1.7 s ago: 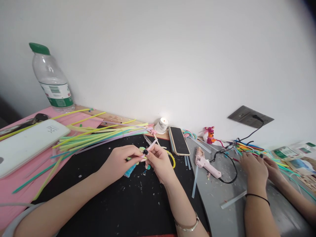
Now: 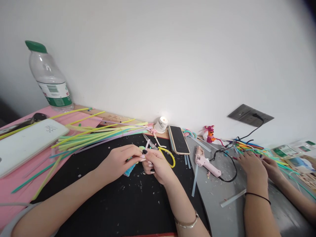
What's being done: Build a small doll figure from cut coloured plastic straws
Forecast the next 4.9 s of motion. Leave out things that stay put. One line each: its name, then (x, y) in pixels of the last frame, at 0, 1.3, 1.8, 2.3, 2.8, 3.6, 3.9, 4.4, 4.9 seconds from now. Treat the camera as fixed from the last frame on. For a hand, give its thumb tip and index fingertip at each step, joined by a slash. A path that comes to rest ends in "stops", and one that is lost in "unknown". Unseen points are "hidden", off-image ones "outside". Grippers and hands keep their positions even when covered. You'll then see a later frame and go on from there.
left hand: (140, 156)/(141, 159) (140, 150)/(135, 162) (141, 151)/(138, 163) (140, 155)/(140, 164) unknown
right hand: (144, 151)/(147, 160) (142, 151)/(142, 163) (142, 150)/(142, 158) (143, 151)/(144, 161) (142, 151)/(145, 160) (142, 154)/(143, 166) (141, 157)/(144, 165) (144, 152)/(148, 164) (143, 156)/(148, 160)

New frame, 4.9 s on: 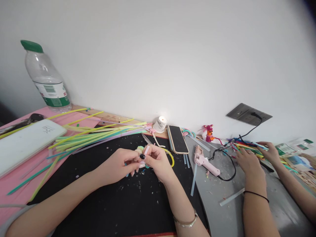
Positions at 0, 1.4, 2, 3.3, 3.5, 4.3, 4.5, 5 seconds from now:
left hand: (142, 163)/(136, 170) (142, 162)/(138, 168) (140, 164)/(136, 169) (145, 159)/(136, 169) (144, 159)/(137, 167) (143, 151)/(135, 164) (143, 153)/(135, 166) (138, 156)/(138, 164)
right hand: (141, 156)/(147, 159) (143, 153)/(147, 160) (140, 155)/(145, 161) (142, 151)/(145, 157) (143, 151)/(147, 156) (142, 151)/(143, 157) (143, 150)/(146, 152) (141, 152)/(142, 159)

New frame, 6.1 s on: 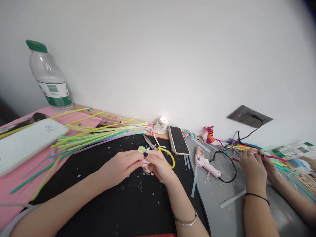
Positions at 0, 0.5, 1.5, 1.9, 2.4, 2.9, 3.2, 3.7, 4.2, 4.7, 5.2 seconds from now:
pale pink pipe-cleaner straw piece: (145, 160) (144, 159) (145, 164) (144, 158) (144, 158) (143, 160) (142, 158) (141, 153) (144, 159) (140, 153) (141, 156)
left hand: (143, 160)/(142, 167) (144, 159)/(141, 165) (142, 164)/(140, 172) (146, 159)/(141, 164) (145, 157)/(140, 167) (142, 159)/(143, 165) (142, 157)/(143, 162) (144, 151)/(138, 163) (145, 159)/(144, 167) (142, 147)/(140, 160) (144, 153)/(137, 163)

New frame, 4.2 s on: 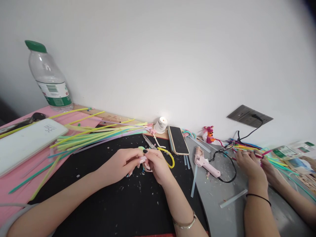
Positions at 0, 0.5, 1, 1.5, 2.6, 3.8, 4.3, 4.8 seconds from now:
pale pink pipe-cleaner straw piece: (143, 159) (139, 153) (140, 156) (140, 153) (139, 154) (142, 158) stops
left hand: (144, 159)/(143, 167) (142, 146)/(139, 160) (143, 153)/(136, 162) (143, 151)/(136, 162) (141, 149)/(134, 161) (143, 157)/(139, 164) (140, 158)/(140, 165) (139, 157)/(140, 163)
right hand: (144, 151)/(147, 163) (143, 151)/(144, 162) (143, 150)/(145, 165) (145, 148)/(148, 163) (144, 152)/(144, 158) (144, 150)/(148, 160) (141, 151)/(149, 163) (271, 149)/(254, 180)

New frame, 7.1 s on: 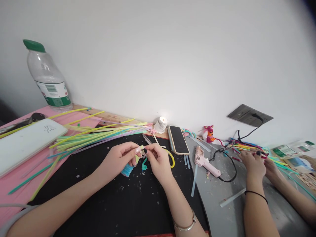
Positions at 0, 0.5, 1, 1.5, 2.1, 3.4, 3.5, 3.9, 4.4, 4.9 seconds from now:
pale pink pipe-cleaner straw piece: (139, 151) (138, 151) (138, 152) (139, 152) (139, 152) (141, 157) (141, 158) (142, 155) (142, 157) (141, 154)
left hand: (140, 149)/(141, 154) (141, 149)/(140, 151) (142, 150)/(140, 153) (142, 151)/(140, 155) (142, 150)/(139, 154) (144, 158)/(140, 160) (145, 157)/(142, 161) (145, 155)/(145, 157) (142, 157)/(143, 162) (142, 154)/(143, 154)
right hand: (147, 151)/(143, 151) (146, 152)/(142, 153) (146, 151)/(144, 152) (144, 153)/(143, 156) (149, 147)/(146, 154) (145, 154)/(149, 163) (145, 155)/(150, 163) (147, 151)/(151, 162) (146, 151)/(151, 162) (151, 149)/(147, 163)

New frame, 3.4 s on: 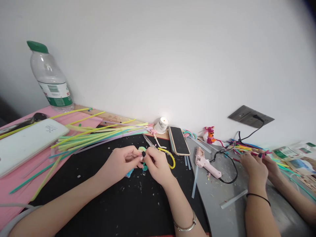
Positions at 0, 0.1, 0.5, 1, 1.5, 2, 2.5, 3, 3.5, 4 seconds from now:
pale pink pipe-cleaner straw piece: (142, 158) (142, 159) (143, 156) (143, 158) (142, 155) (141, 155) (142, 154) (140, 155) (141, 154) (123, 134)
left hand: (145, 158)/(141, 160) (146, 158)/(143, 162) (146, 156)/(146, 157) (143, 157)/(144, 162) (143, 154)/(144, 154) (143, 154)/(144, 155) (143, 155)/(144, 153) (143, 154)/(144, 156) (142, 154)/(143, 154) (128, 135)/(126, 134)
right hand: (146, 155)/(150, 163) (146, 155)/(151, 164) (148, 151)/(152, 162) (147, 151)/(152, 162) (152, 149)/(148, 163) (147, 153)/(145, 162) (148, 152)/(147, 161) (147, 154)/(144, 162) (148, 152)/(147, 161) (168, 143)/(163, 150)

